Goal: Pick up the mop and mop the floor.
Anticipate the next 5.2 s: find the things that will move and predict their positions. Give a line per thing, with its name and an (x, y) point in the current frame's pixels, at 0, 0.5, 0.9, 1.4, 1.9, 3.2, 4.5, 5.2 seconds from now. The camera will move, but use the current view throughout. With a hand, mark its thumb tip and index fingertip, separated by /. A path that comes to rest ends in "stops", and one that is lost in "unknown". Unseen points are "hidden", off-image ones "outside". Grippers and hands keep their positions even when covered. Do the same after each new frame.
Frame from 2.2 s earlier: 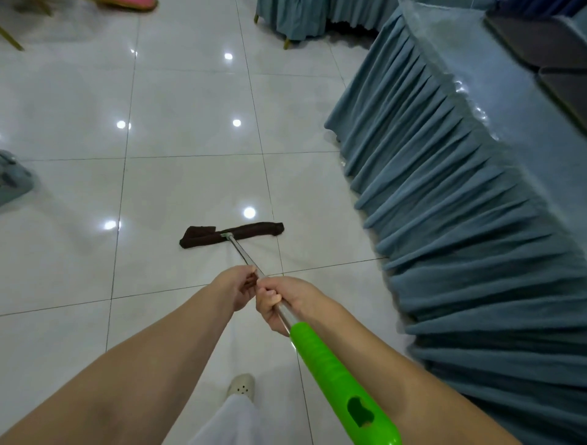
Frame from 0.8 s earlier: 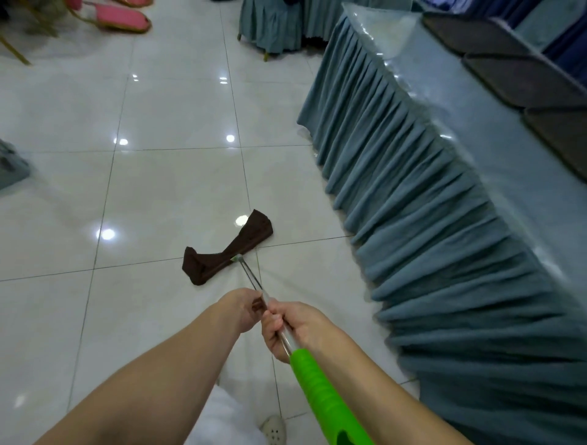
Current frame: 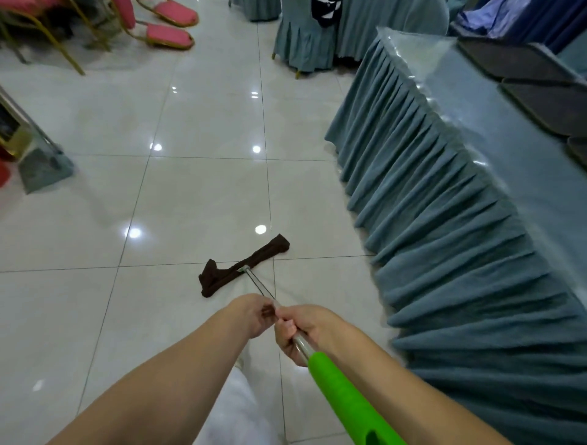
mop with green grip and brown cloth: (270, 298) (245, 204) (237, 160) (264, 123) (300, 113) (225, 54) (162, 45) (63, 49)
left hand: (268, 309)/(278, 311) (248, 217)/(250, 213) (242, 176)/(242, 168) (265, 137)/(267, 130) (297, 129)/(301, 122) (226, 68)/(228, 64) (165, 60)/(167, 54) (73, 66)/(70, 55)
right hand: (273, 319)/(278, 320) (250, 216)/(253, 212) (242, 168)/(243, 163) (272, 130)/(274, 122) (307, 110)/(313, 103) (233, 47)/(235, 38) (174, 36)/(167, 33) (70, 39)/(67, 31)

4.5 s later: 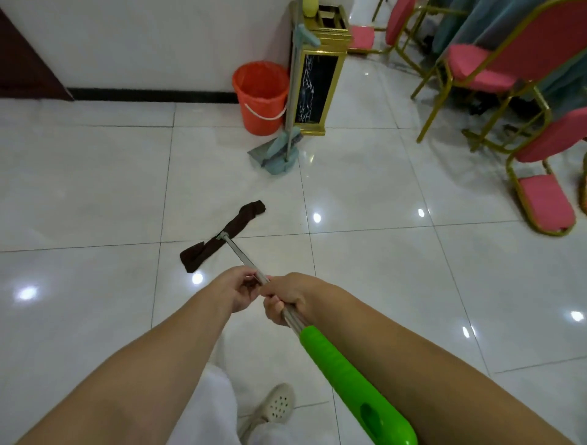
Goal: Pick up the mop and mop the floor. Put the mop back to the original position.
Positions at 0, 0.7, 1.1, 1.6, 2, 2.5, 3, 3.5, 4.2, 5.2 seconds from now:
mop with green grip and brown cloth: (259, 274) (147, 169) (118, 123) (100, 54) (59, 22) outside outside outside outside outside
left hand: (257, 277)/(266, 280) (154, 176)/(151, 170) (127, 132)/(125, 127) (109, 66)/(111, 61) (67, 34)/(66, 28) outside outside outside outside outside
right hand: (266, 298)/(257, 285) (136, 168)/(133, 162) (103, 112)/(99, 109) (84, 34)/(82, 29) (41, 0)/outside outside outside outside outside outside

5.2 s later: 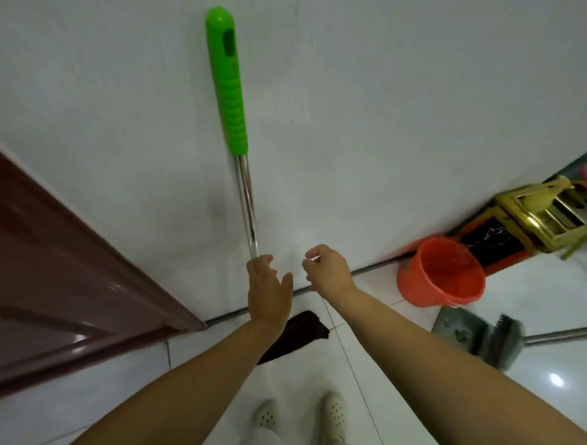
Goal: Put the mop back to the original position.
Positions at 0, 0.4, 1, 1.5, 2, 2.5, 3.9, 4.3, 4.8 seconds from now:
gray-green broom and dustpan set: (523, 339) (523, 339) (523, 339) (523, 339) (523, 339) outside (530, 302) (512, 279) (534, 252)
left hand: (287, 272)/(271, 257) (372, 299)/(371, 286) outside outside outside outside outside (582, 235)/(564, 224) (562, 213)/(546, 207)
right hand: (305, 259)/(305, 256) (404, 301)/(396, 297) outside outside outside outside outside (565, 266)/(563, 264) (556, 245)/(551, 240)

